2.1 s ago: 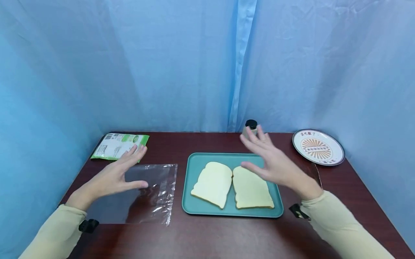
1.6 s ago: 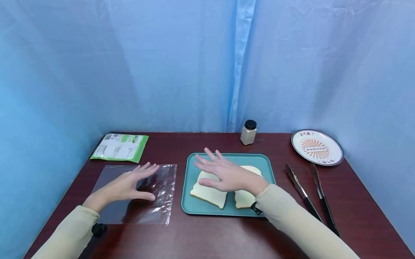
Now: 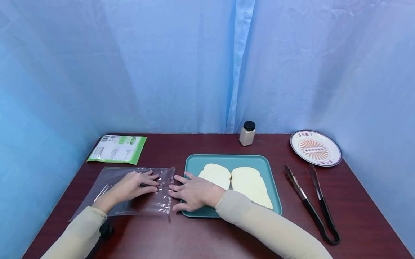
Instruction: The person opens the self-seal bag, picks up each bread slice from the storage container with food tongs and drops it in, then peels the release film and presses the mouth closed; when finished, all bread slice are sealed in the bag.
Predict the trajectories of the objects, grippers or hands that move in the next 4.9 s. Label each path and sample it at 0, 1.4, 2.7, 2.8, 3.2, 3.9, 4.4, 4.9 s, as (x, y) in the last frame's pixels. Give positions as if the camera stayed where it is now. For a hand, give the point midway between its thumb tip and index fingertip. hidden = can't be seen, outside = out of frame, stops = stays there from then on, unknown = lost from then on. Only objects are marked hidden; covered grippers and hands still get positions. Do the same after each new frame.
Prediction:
clear plastic self-seal bag: (128, 193) (132, 190) (129, 189) (129, 189) (133, 189) (137, 187) (132, 191) (132, 191)
left hand: (162, 186) (140, 180) (135, 178) (135, 178) (138, 179) stops

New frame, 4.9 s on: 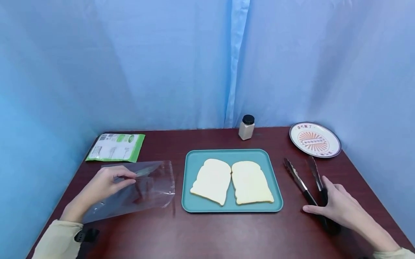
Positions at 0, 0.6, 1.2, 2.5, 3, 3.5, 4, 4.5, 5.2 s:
black-handled metal tongs: (314, 193) (317, 191) (319, 190) (323, 195) (327, 205) (319, 203) (309, 195) (298, 196) (293, 205)
white bread slice: (251, 183) (251, 183) (251, 183) (251, 183) (251, 183) (247, 180) (242, 179) stops
right hand: (316, 189) (316, 190) (321, 189) (328, 193) (334, 207) (326, 202) (318, 194) (308, 199) (302, 207)

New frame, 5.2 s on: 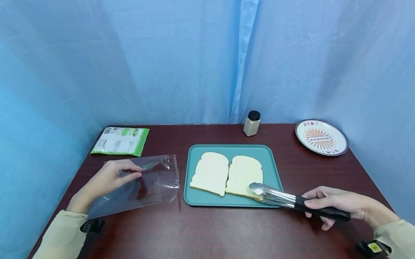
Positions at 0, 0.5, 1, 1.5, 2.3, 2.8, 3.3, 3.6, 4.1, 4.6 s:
clear plastic self-seal bag: (137, 183) (138, 184) (139, 183) (139, 180) (144, 177) (146, 176) (153, 176) (155, 178) (158, 177) (160, 177)
black-handled metal tongs: (298, 203) (307, 194) (309, 187) (310, 186) (252, 182) (241, 177) (226, 175) (217, 176) (206, 173) (199, 171)
white bread slice: (245, 177) (254, 170) (257, 163) (255, 161) (194, 177) (184, 177) (174, 179) (166, 180) (158, 179) (153, 178)
left hand: (145, 174) (145, 174) (147, 173) (145, 170) (154, 168) (160, 169) (163, 170) (166, 170) (168, 171) (169, 171)
right hand: (307, 205) (315, 196) (315, 187) (314, 188) (259, 183) (248, 181) (233, 179) (223, 178) (212, 176) (205, 174)

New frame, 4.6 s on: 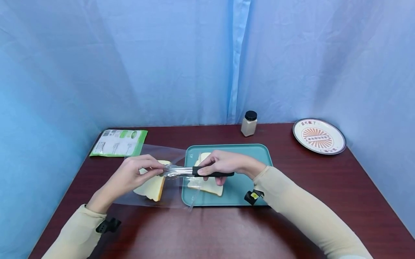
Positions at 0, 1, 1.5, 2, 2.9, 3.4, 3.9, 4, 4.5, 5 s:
clear plastic self-seal bag: (156, 178) (155, 176) (152, 173) (147, 173) (146, 171) (147, 174) (145, 177) stops
black-handled metal tongs: (195, 171) (199, 168) (192, 167) (184, 166) (188, 164) (219, 161) (271, 190) (274, 198) (261, 203) (265, 205)
white bread slice: (150, 179) (156, 176) (148, 173) (144, 172) (143, 174) (146, 174) (143, 177) stops
left hand: (166, 172) (163, 167) (159, 169) (153, 165) (149, 159) (149, 158) (148, 163) stops
right hand: (201, 174) (207, 172) (200, 170) (192, 170) (198, 168) (231, 167) (282, 194) (285, 202) (272, 209) (275, 210)

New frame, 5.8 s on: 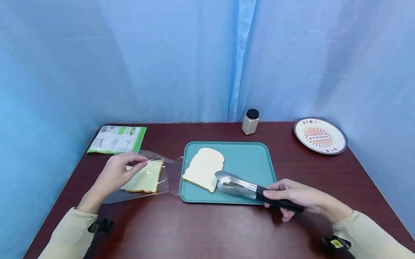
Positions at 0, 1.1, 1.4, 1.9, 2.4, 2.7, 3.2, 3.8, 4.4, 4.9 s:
black-handled metal tongs: (259, 193) (249, 184) (240, 189) (257, 184) (264, 185) (268, 182) (262, 187) (256, 190) (246, 199) (268, 194)
white bread slice: (204, 169) (196, 164) (196, 168) (207, 163) (216, 161) (220, 156) (217, 159) (218, 161) (210, 163) (222, 162)
teal plastic tray: (228, 173) (220, 173) stops
right hand: (268, 196) (256, 188) (248, 193) (263, 186) (269, 190) (272, 183) (267, 190) (257, 196) (250, 202) (271, 197)

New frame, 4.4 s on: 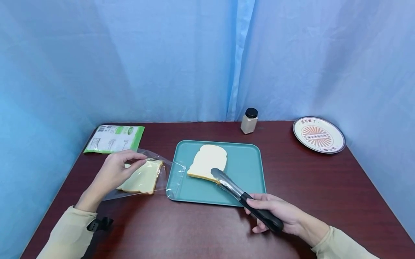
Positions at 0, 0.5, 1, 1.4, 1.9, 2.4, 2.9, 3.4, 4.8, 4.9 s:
black-handled metal tongs: (245, 199) (266, 194) (261, 197) (252, 184) (260, 178) (260, 181) (261, 182) (259, 181) (233, 188) (230, 188)
white bread slice: (208, 163) (220, 162) (203, 184) (198, 182) (206, 180) (207, 175) (207, 174) (199, 172) (188, 182) (186, 182)
right hand: (249, 202) (270, 197) (267, 198) (258, 186) (266, 179) (265, 182) (265, 183) (265, 183) (238, 188) (236, 188)

